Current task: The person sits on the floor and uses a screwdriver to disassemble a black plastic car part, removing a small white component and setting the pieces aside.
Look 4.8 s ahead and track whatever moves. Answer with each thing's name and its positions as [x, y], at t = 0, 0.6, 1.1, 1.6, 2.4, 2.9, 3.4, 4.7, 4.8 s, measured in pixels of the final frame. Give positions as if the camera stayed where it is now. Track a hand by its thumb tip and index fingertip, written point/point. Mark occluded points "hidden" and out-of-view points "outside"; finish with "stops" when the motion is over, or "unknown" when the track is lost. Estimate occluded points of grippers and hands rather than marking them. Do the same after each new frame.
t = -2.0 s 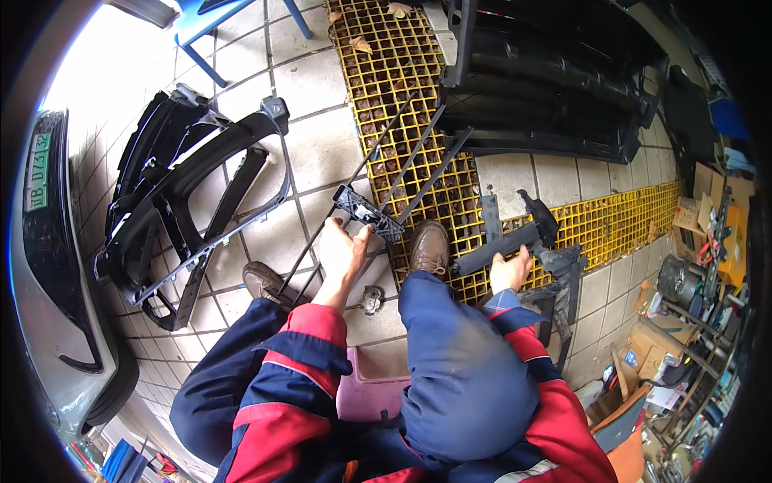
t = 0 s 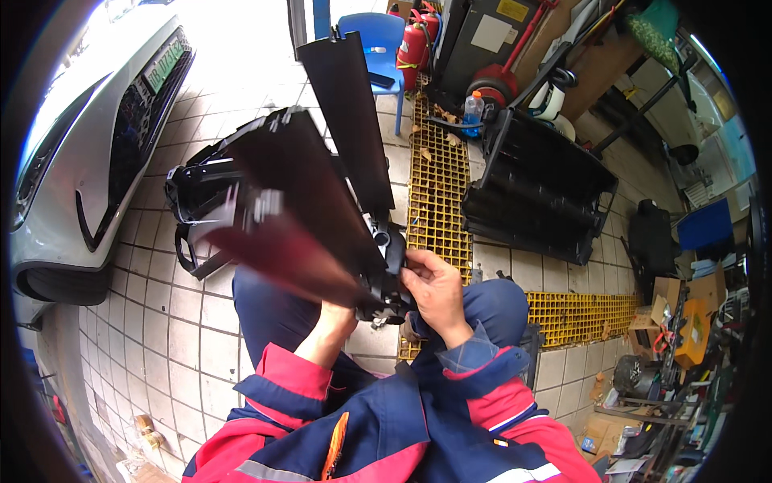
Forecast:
black plastic slatted grille shutter assembly: [380, 268] [351, 259] [348, 259] [459, 310] [455, 322] [455, 321] [455, 334] stops
left hand: [356, 263]/[362, 249] [325, 250]/[342, 246] [340, 254]/[359, 250] [448, 293]/[467, 298] [429, 308]/[457, 308] [430, 308]/[456, 312] [440, 333]/[470, 318] [440, 330]/[470, 320] [437, 316]/[468, 314]
right hand: [400, 272]/[401, 255] [389, 279]/[405, 242] [439, 268]/[404, 196] [493, 350]/[507, 288] [490, 359]/[499, 297] [491, 355]/[496, 302] [486, 347]/[484, 333] [474, 348]/[478, 329] [477, 340]/[481, 323]

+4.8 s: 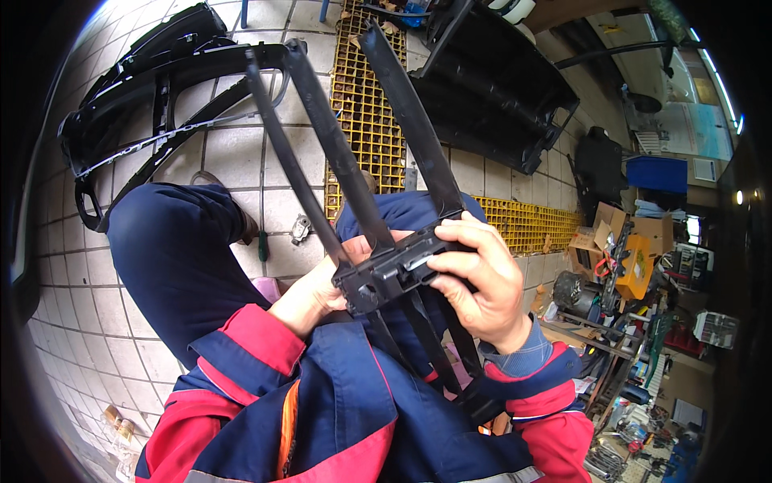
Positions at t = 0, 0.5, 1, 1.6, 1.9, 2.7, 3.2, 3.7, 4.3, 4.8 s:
black plastic slatted grille shutter assembly: [396, 268] [377, 247] [377, 255] [371, 258] [369, 258] [369, 260] [372, 260] [367, 198] outside [380, 70]
left hand: [370, 243]/[411, 236] [365, 219]/[401, 223] [361, 232]/[397, 233] [356, 233]/[391, 231] [366, 238]/[404, 246] [360, 244]/[390, 255] [368, 240]/[399, 247] [333, 186]/[380, 191] outside [367, 95]/[359, 37]
right hand: [429, 280]/[436, 258] [418, 255]/[406, 235] [416, 264]/[404, 251] [407, 281]/[393, 256] [412, 266]/[397, 249] [406, 267]/[390, 260] [415, 267]/[401, 253] [473, 268]/[493, 204] outside [423, 49]/[366, 51]

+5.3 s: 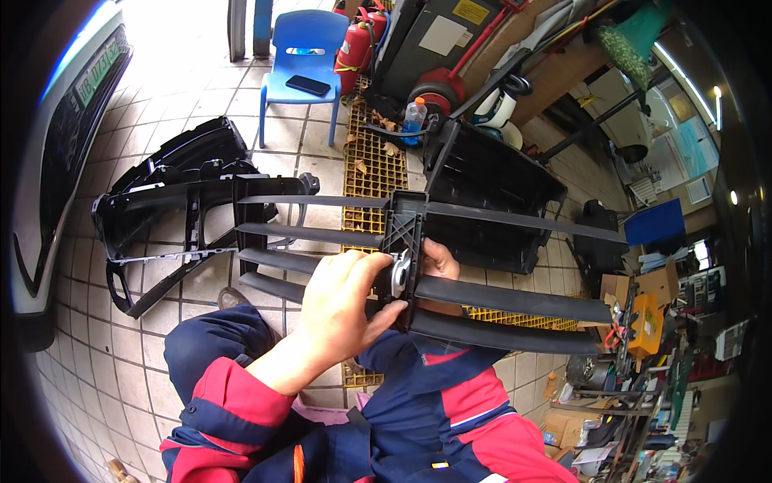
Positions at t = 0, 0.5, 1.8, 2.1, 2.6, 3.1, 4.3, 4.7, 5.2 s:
black plastic slatted grille shutter assembly: [402, 260] [385, 257] [364, 263] [375, 259] [385, 261] [391, 263] [403, 255] [394, 266] [391, 273]
left hand: [387, 300]/[386, 257] [368, 281]/[362, 241] [363, 254]/[346, 232] [365, 260]/[356, 227] [367, 277]/[370, 243] [377, 289]/[372, 248] [372, 279]/[361, 236] [369, 271]/[348, 214] [378, 276]/[348, 225]
right hand: [423, 238]/[394, 226] [407, 236]/[392, 220] [390, 246]/[373, 233] [408, 243]/[390, 227] [417, 235]/[387, 235] [416, 232]/[388, 237] [431, 239]/[402, 232] [416, 230]/[386, 231] [405, 236]/[378, 240]

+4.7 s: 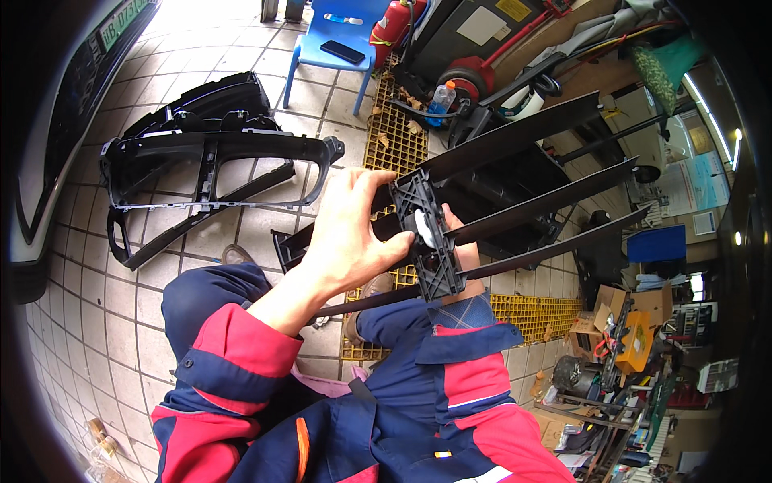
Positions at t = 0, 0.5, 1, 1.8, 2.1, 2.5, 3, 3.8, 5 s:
black plastic slatted grille shutter assembly: [426, 234] [421, 242] [420, 239] [420, 250] [423, 244] [421, 237] [418, 236] [443, 234] [429, 226]
left hand: [402, 235]/[390, 175] [410, 242]/[383, 188] [409, 246]/[385, 192] [409, 272]/[392, 201] [414, 277]/[399, 196] [410, 259]/[402, 209] [406, 249]/[400, 211] [396, 235]/[384, 195] [394, 225]/[377, 187]
right hand: [449, 203]/[420, 200] [437, 208]/[410, 208] [436, 212]/[410, 206] [429, 214]/[403, 217] [438, 204]/[408, 206] [440, 203]/[413, 201] [436, 203]/[410, 205] [449, 209]/[431, 207] [450, 214]/[425, 204]

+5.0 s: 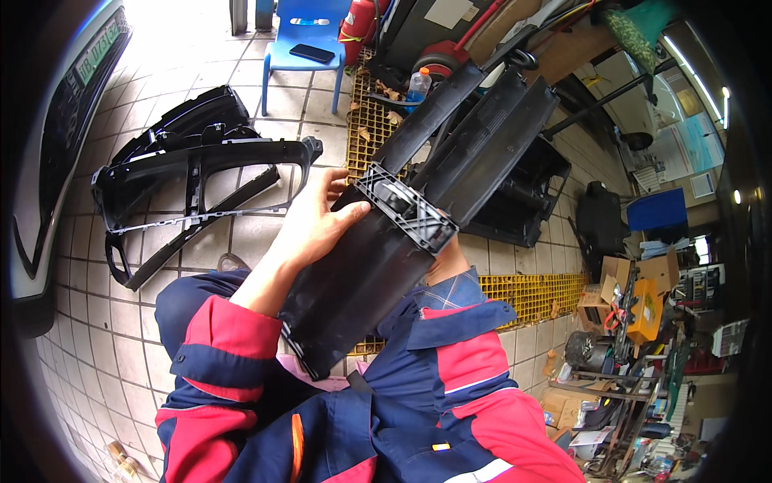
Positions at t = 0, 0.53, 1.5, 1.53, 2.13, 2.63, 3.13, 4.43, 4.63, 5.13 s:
black plastic slatted grille shutter assembly: [405, 209] [401, 204] [385, 206] [385, 206] [385, 205] [390, 192] [382, 192] [365, 247] [350, 251] [337, 265]
left hand: [368, 211]/[349, 177] [383, 217]/[374, 186] [391, 228]/[375, 198] [389, 227]/[373, 200] [380, 224]/[362, 194] [352, 187]/[362, 181] [330, 172]/[357, 175] [332, 249]/[362, 232] [309, 233]/[367, 234] [320, 244]/[363, 252]
right hand: [426, 194]/[400, 188] [423, 189]/[403, 191] [419, 186]/[404, 184] [418, 187]/[405, 185] [426, 180]/[414, 186] [426, 179]/[420, 190] [412, 185]/[415, 186] [396, 276]/[396, 237] [373, 289]/[373, 254] [406, 319]/[379, 283]

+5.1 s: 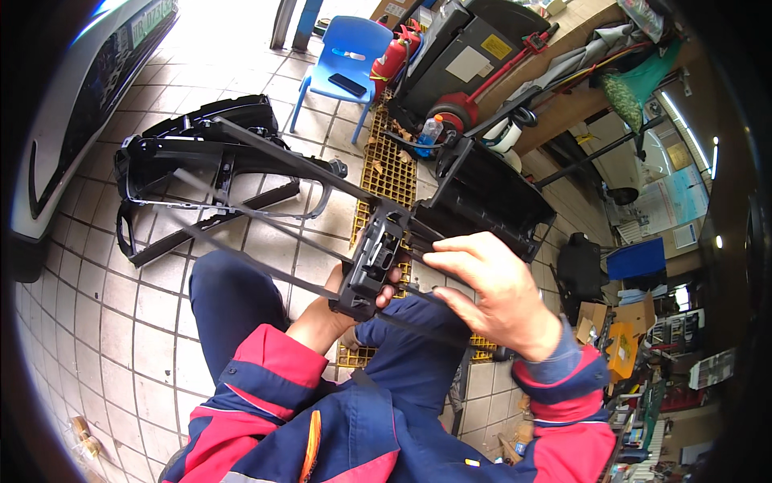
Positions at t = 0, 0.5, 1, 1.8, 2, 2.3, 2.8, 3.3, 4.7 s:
black plastic slatted grille shutter assembly: [375, 260] [390, 321] [389, 320] [410, 209] [346, 143] [282, 161] [284, 180] [255, 186] [451, 285]
green-handled screwdriver: [288, 333] [288, 333] [288, 333] [288, 333] [288, 333] [288, 333] hidden hidden [553, 294]
left hand: [363, 241]/[398, 252] [394, 280]/[412, 319] [392, 298]/[406, 314] [408, 194]/[429, 208] [352, 129]/[378, 143] [279, 149]/[303, 154] [277, 173]/[293, 182] [238, 169]/[264, 184] [427, 255]/[455, 280]
right hand: [442, 290]/[433, 257] [420, 330]/[415, 317] [417, 320]/[411, 305] [439, 337]/[438, 332] [402, 369]/[405, 369] [369, 383]/[367, 384] [306, 417]/[303, 420] [311, 388]/[310, 388] [588, 302]/[582, 283]

